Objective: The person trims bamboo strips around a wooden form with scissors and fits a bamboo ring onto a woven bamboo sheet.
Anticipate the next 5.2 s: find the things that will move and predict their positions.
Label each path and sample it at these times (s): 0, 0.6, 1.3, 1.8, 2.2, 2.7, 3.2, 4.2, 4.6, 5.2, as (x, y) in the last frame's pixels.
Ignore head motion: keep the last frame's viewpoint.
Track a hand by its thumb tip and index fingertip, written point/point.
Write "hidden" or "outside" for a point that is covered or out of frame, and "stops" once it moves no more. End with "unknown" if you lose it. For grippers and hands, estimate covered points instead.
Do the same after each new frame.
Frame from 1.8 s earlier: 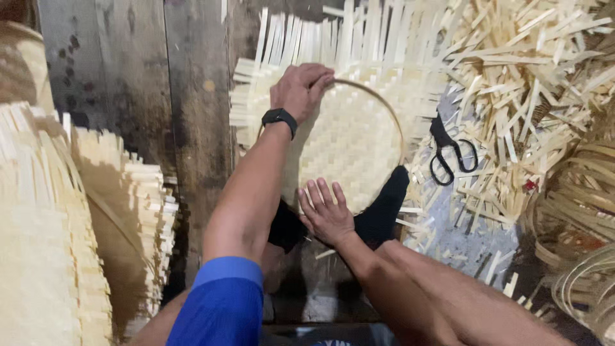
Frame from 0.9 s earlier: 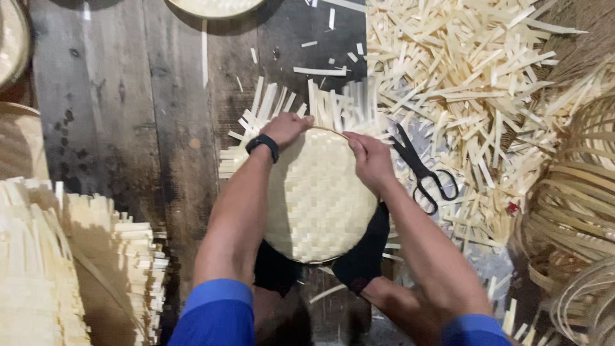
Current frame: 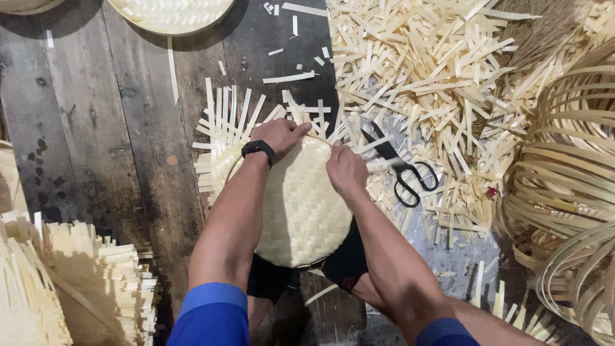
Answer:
round wooden form: hidden hidden hidden hidden hidden hidden hidden (334, 207) (329, 205) (322, 194)
woven bamboo sheet: (300, 199) (304, 207) (304, 209) (304, 216) (304, 218) (306, 178) (314, 186) (349, 259) (349, 261) (349, 253)
bamboo ring: (291, 201) (297, 205) (308, 206) (310, 211) (306, 219) (306, 182) (315, 190) hidden hidden hidden
left hand: (309, 124)/(296, 139) (246, 120)/(246, 112) (233, 176)/(233, 187) (230, 175)/(247, 188) (224, 194)/(232, 195) (227, 206)/(230, 205) (232, 178)/(245, 175) (354, 238)/(344, 203) (351, 236)/(342, 203) (352, 222)/(343, 197)
right hand: (337, 143)/(338, 156) (262, 124)/(264, 123) (233, 164)/(257, 159) (234, 170)/(264, 167) (291, 182)/(297, 168) (441, 225)/(446, 212) (380, 171)/(387, 173) (416, 119)/(419, 103) (478, 67)/(468, 65) (430, 224)/(430, 228)

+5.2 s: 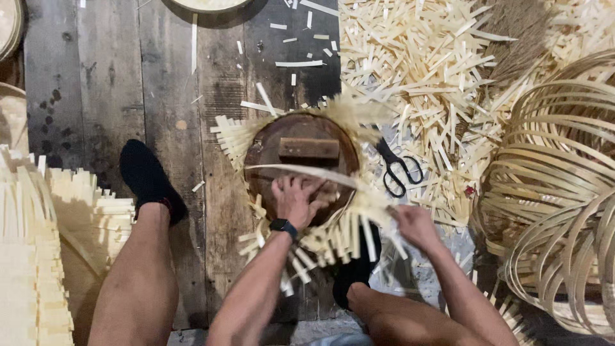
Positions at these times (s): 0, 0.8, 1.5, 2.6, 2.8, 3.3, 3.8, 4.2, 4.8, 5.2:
round wooden form: (301, 168) (300, 164) (297, 158) (290, 154) (288, 152) (287, 149) (277, 161) stops
woven bamboo sheet: (322, 235) (325, 226) (322, 222) (319, 223) (321, 218) (329, 223) (298, 237) stops
bunch of long bamboo strips: (322, 174) (377, 165) (323, 184) (295, 173) (294, 177) (323, 198) (437, 161) (274, 160) (265, 144) (262, 147)
left hand: (326, 204)/(320, 182) (326, 194)/(323, 169) (322, 195)/(319, 170) (315, 198)/(317, 170) (312, 197)/(315, 169) (314, 194)/(316, 164) (245, 227)/(220, 227) (227, 241)/(223, 237) (233, 256)/(229, 255) (237, 248)/(232, 252)
right hand: (394, 212)/(394, 217) (381, 190)/(387, 189) (365, 201)/(366, 190) (363, 200)/(361, 190) (356, 193)/(355, 190) (393, 197)/(385, 187) (389, 188)/(386, 181) (299, 193)/(305, 173) stops

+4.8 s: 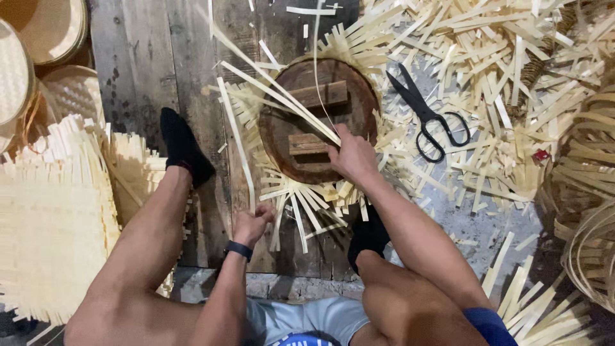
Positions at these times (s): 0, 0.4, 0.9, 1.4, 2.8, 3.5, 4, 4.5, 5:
black scissors: (426, 115) (426, 115) (426, 115) (426, 115) (426, 115) (477, 145) (448, 159) (411, 129) (414, 134)
round wooden form: (318, 120) (318, 120) (318, 120) (318, 120) (335, 124) (331, 139) (329, 139) (329, 142) (332, 151)
woven bamboo sheet: (315, 192) (315, 192) (315, 192) (315, 192) (348, 193) (345, 201) (338, 204) (339, 207) (335, 216)
bunch of long bamboo strips: (293, 104) (289, 107) (302, 100) (529, 212) hidden hidden hidden hidden hidden
pair of long bamboo strips: (238, 144) (240, 144) (194, 96) hidden hidden hidden hidden hidden hidden
left hand: (272, 212)/(271, 211) (275, 205)/(273, 209) (227, 159)/(239, 168) (409, 223)/(410, 204) (365, 156)/(349, 132) (358, 170)/(341, 147) (356, 171)/(339, 147) (351, 176)/(338, 154) (345, 186)/(334, 164)
right hand: (330, 149)/(338, 130) (328, 152)/(334, 131) (330, 153)/(334, 146) (520, 313)/(524, 305) (451, 158)/(466, 140) (442, 162)/(436, 170) (436, 172)/(453, 186) (426, 145)/(438, 147) (420, 151)/(437, 149)

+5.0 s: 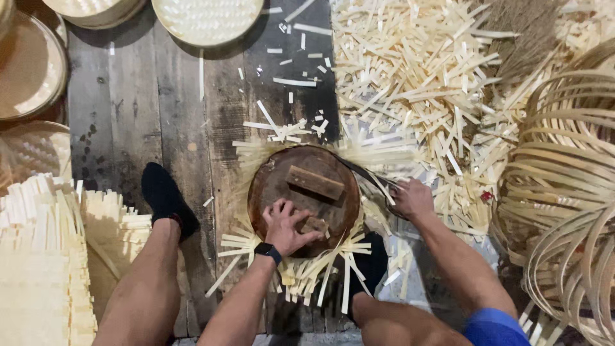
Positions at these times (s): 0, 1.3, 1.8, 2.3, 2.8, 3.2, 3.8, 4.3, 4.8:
black scissors: (377, 180) (350, 165) (353, 167) (363, 168) (365, 169) (371, 175) (371, 176) (364, 180) (370, 186)
woven bamboo sheet: (312, 267) (238, 240) (231, 193) (238, 173) (250, 155) (270, 144) (297, 142) (307, 143) (312, 142)
left hand: (320, 235)/(308, 214) (340, 217)/(296, 180) (330, 234)/(306, 184) (304, 224)/(318, 191) (299, 232)/(316, 206) (300, 235)/(320, 212) (291, 239)/(316, 222) (286, 241)/(312, 232) (320, 224)/(301, 204)
right hand: (384, 196)/(398, 193) (370, 175)/(383, 169) (377, 182)/(388, 181) (379, 181)/(391, 177) (380, 183)/(391, 180) (375, 191)/(396, 180) (383, 188)/(394, 186) (377, 192)/(388, 189) (382, 198)/(396, 203)

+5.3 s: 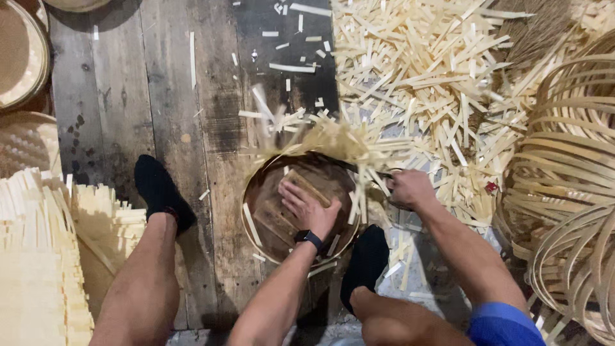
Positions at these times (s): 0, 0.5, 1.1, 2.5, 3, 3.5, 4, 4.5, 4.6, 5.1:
black scissors: (377, 176) (370, 175) (367, 178) (339, 172) (344, 176) (333, 174) (403, 163) stops
round wooden form: (302, 209) (299, 210) (298, 212) (291, 214) (293, 217) stops
woven bamboo sheet: (327, 141) (337, 143) (344, 150) hidden hidden hidden hidden hidden hidden hidden
bamboo ring: (302, 210) (299, 212) (298, 213) (291, 214) (293, 217) stops
left hand: (334, 196)/(283, 183) (336, 212)/(292, 181) (331, 229)/(300, 183) (296, 235)/(316, 210) (297, 237)/(318, 223) (288, 253)/(318, 238) (310, 187)/(312, 182) (326, 172)/(322, 173) (328, 172)/(322, 172) (251, 187)/(246, 185)
right hand: (381, 193)/(396, 185) (384, 182)/(397, 185) (384, 186)/(394, 182) (368, 183)/(381, 184) (369, 190)/(378, 188) (358, 182)/(370, 174) (401, 186)/(425, 173) (345, 211)/(351, 216) (345, 210)/(351, 215) (344, 224)/(351, 224)

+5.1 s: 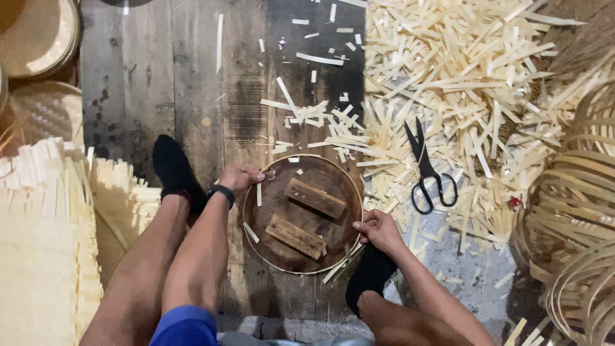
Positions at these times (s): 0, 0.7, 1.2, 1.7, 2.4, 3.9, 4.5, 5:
round wooden form: (303, 214) (305, 210) (310, 178) (311, 179) (337, 158) (372, 191) (349, 184) (308, 155)
bamboo ring: (303, 214) (305, 210) (309, 179) (311, 180) (327, 149) hidden hidden hidden
woven bamboo sheet: (48, 245) (48, 245) (48, 245) (48, 245) (48, 245) (48, 245) (3, 289) (3, 293)
left hand: (263, 176)/(259, 174) (251, 210)/(250, 211) (296, 233)/(291, 231) (295, 223)/(286, 226) (292, 182)/(278, 147) (139, 189)/(108, 170) (74, 253)/(69, 248) (113, 263)/(81, 265)
right hand: (355, 224)/(363, 224) (358, 219)/(364, 219) (362, 203)/(363, 205) (337, 205)/(344, 186) (335, 175)/(336, 153) (395, 182)/(382, 169) (408, 206)/(386, 188) (346, 202)/(337, 213)

